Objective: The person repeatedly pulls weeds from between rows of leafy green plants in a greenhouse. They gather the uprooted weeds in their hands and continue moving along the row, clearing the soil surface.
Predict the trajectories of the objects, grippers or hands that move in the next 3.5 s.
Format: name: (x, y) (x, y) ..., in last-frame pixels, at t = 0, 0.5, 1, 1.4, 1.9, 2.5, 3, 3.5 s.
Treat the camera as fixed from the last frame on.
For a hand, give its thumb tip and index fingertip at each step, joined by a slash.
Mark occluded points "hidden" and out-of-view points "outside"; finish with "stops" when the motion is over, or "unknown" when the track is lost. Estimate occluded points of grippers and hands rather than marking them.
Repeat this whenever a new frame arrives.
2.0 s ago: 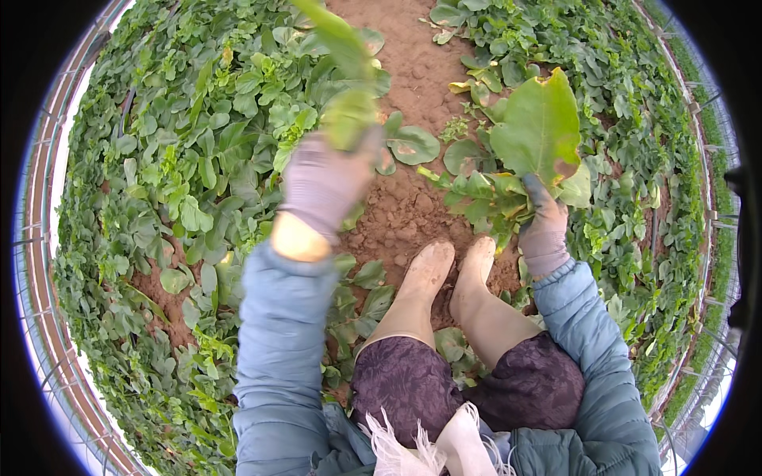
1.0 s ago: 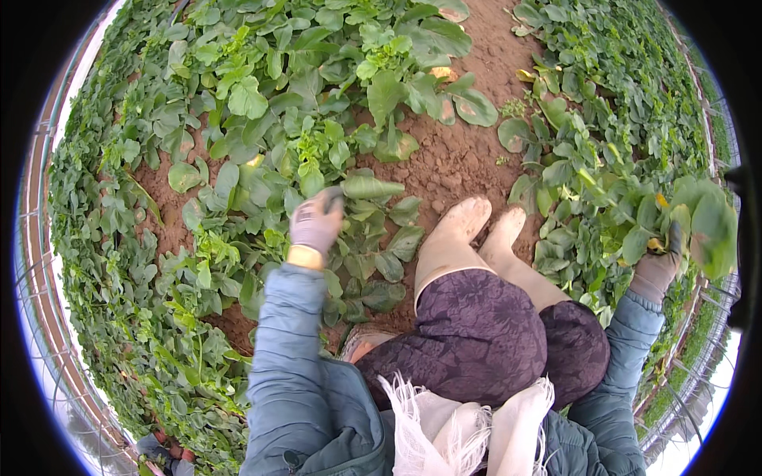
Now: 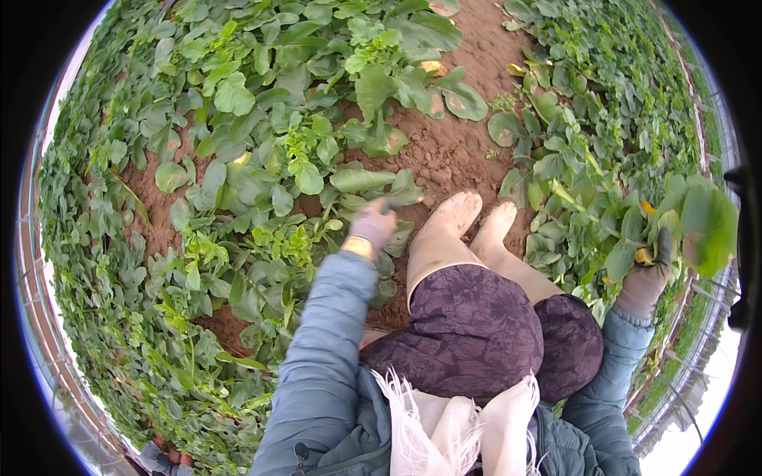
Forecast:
large bunch of broad green leaves: (667, 226) (658, 229) (656, 227) (654, 223) (653, 218) (649, 215) (639, 217) (635, 218)
left hand: (388, 213)/(395, 207) (328, 178)/(304, 178) (323, 177)/(305, 175) (329, 172)/(331, 167) (326, 166)/(334, 164) (318, 172)/(317, 184) (292, 175)/(282, 175) (293, 168)/(283, 169)
right hand: (662, 241)/(660, 224) (658, 239)/(657, 223) (649, 238)/(651, 222) (650, 233)/(647, 217) (644, 233)/(638, 217) (635, 233)/(632, 217) (634, 236)/(627, 220) (629, 236)/(624, 219)

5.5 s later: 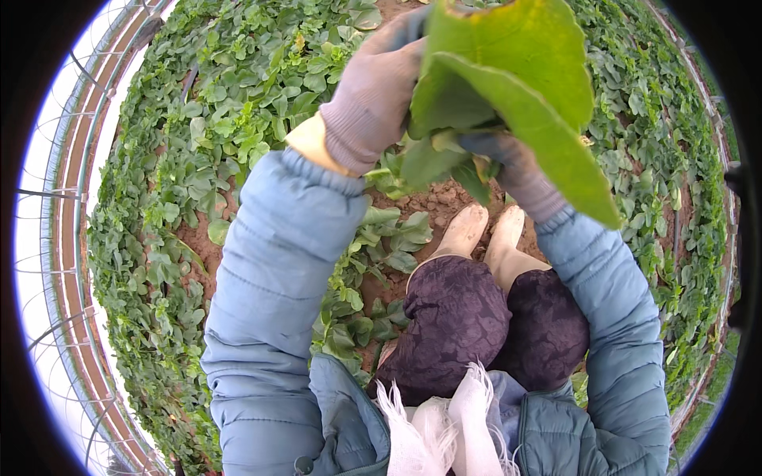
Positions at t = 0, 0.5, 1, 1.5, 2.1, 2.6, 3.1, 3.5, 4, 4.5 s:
large bunch of broad green leaves: (494, 95) (436, 88) (519, 86) (484, 78) (485, 76) (489, 103) (531, 121) (524, 122) stops
left hand: (394, 33)/(419, 11) (399, 49)/(413, 39) (383, 80)/(391, 71) (449, 140)/(445, 133) (443, 94)/(443, 89) (453, 94)/(484, 92) (365, 252)/(347, 241) (373, 255)/(356, 239) (388, 266)/(381, 247) (384, 266)/(376, 240)
right hand: (475, 143)/(461, 126) (476, 112)/(449, 98) (495, 119)/(492, 106) (477, 114)/(475, 100) (483, 106)/(483, 102) (477, 118)/(478, 106) (529, 125)/(537, 119) (521, 130)/(530, 117) (521, 137)/(525, 128) (522, 140)/(525, 131)

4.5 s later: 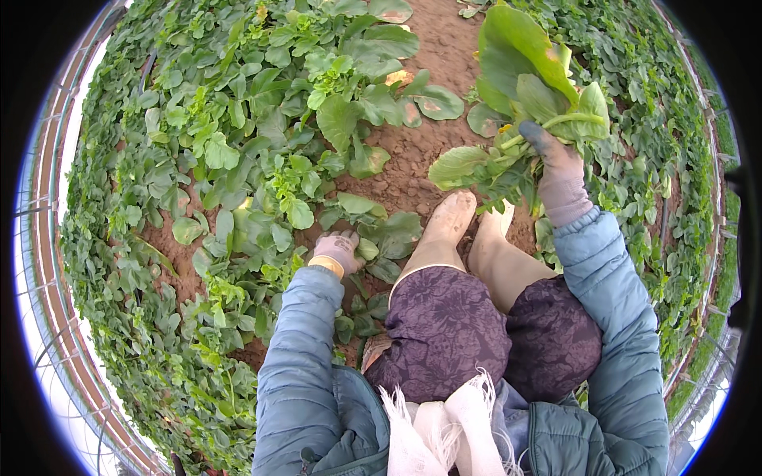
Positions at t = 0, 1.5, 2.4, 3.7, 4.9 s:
large bunch of broad green leaves: (530, 113) (533, 126) (534, 131) (516, 131) (523, 132)
left hand: (362, 260)/(351, 230) (314, 253)/(306, 242) (304, 248)/(298, 238) (304, 256)/(296, 250) (330, 248)/(315, 251)
right hand: (527, 129)/(529, 117) (530, 131)/(529, 126) (530, 135)/(527, 133) (513, 143)/(514, 134) (520, 148)/(519, 138)

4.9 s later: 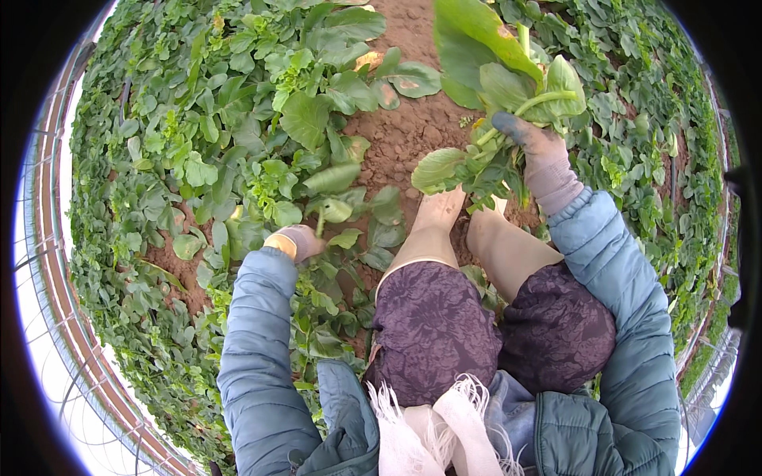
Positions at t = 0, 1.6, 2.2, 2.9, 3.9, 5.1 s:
large bunch of broad green leaves: (502, 101) (455, 14) (376, 49) hidden hidden hidden
left hand: (323, 246)/(309, 250) (447, 117)/(429, 103) (393, 104)/(402, 87) (414, 13)/(416, 18) outside (389, 10)/(389, 13)
right hand: (500, 120)/(500, 108) (443, 70)/(440, 49) (380, 96)/(386, 75) unknown

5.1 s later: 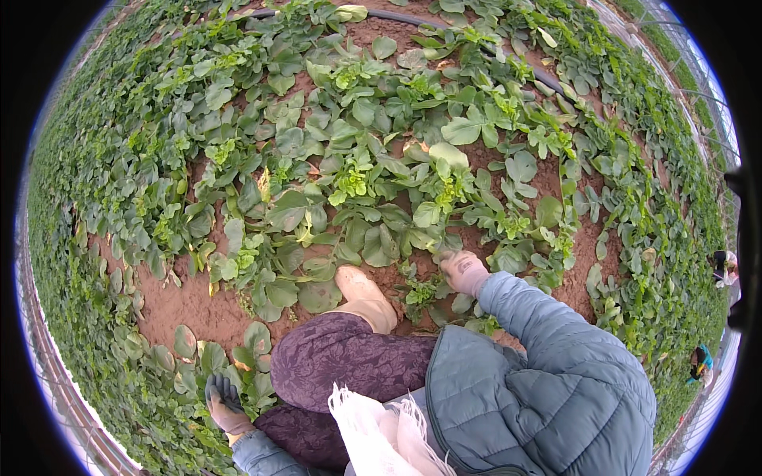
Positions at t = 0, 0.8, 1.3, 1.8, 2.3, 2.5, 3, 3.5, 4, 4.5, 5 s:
small bunch of yellowish leaves and stalks: (445, 252) (445, 230) (279, 248) (267, 300) (251, 285) (287, 255) (281, 279) (286, 285) stops
left hand: (210, 388)/(209, 377) (214, 394)/(214, 383) (296, 270)/(251, 236) (274, 296)/(275, 288) (270, 281)/(267, 267) (282, 255)/(297, 245) (275, 267)/(280, 258) (285, 274)/(288, 268) (299, 282)/(298, 281) (296, 288)/(298, 286) (291, 283)/(297, 283)
right hand: (447, 269)/(442, 262) (443, 211)/(446, 211) (291, 254)/(284, 233) (419, 159)/(420, 152) (381, 167)/(373, 157) (318, 243)/(304, 233) (427, 175)/(427, 163) (471, 146)/(481, 140) (486, 145)/(488, 137) (482, 153)/(488, 144) (517, 156)/(515, 144)

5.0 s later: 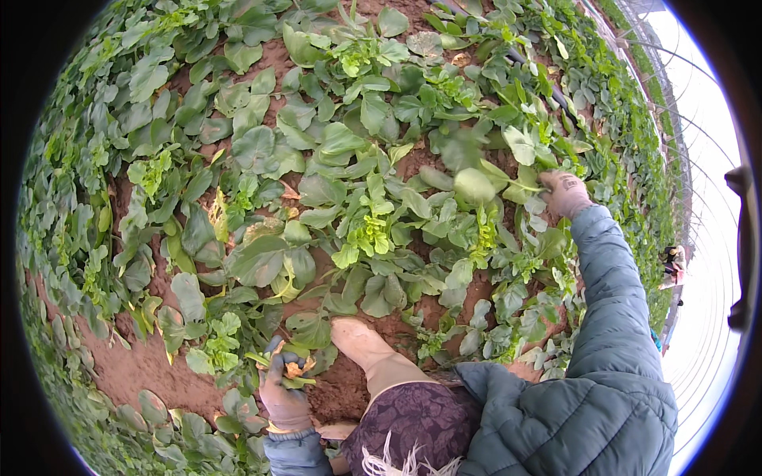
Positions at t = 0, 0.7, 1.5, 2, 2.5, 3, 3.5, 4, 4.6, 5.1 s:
small bunch of yellowish leaves and stalks: (286, 369) (265, 326) (238, 376) (240, 375) (239, 376) (239, 376) (238, 372) (243, 368) (254, 352) (251, 334)
left hand: (284, 362)/(292, 361) (287, 331)/(293, 317) (262, 388)/(267, 374) (262, 386)/(264, 368) (265, 386)/(266, 367) (267, 383)/(271, 367) (267, 383)/(269, 366) (273, 385)/(282, 374) (284, 372)/(262, 338) (293, 359)/(281, 348)
right hand: (542, 193)/(539, 177) (318, 347)/(316, 327) (440, 223)/(443, 206) (424, 258)/(421, 250) (405, 245)/(411, 229) (389, 227)/(397, 201) (409, 244)/(418, 234) (420, 260)/(431, 252) (310, 328)/(295, 311) (266, 304)/(246, 290)

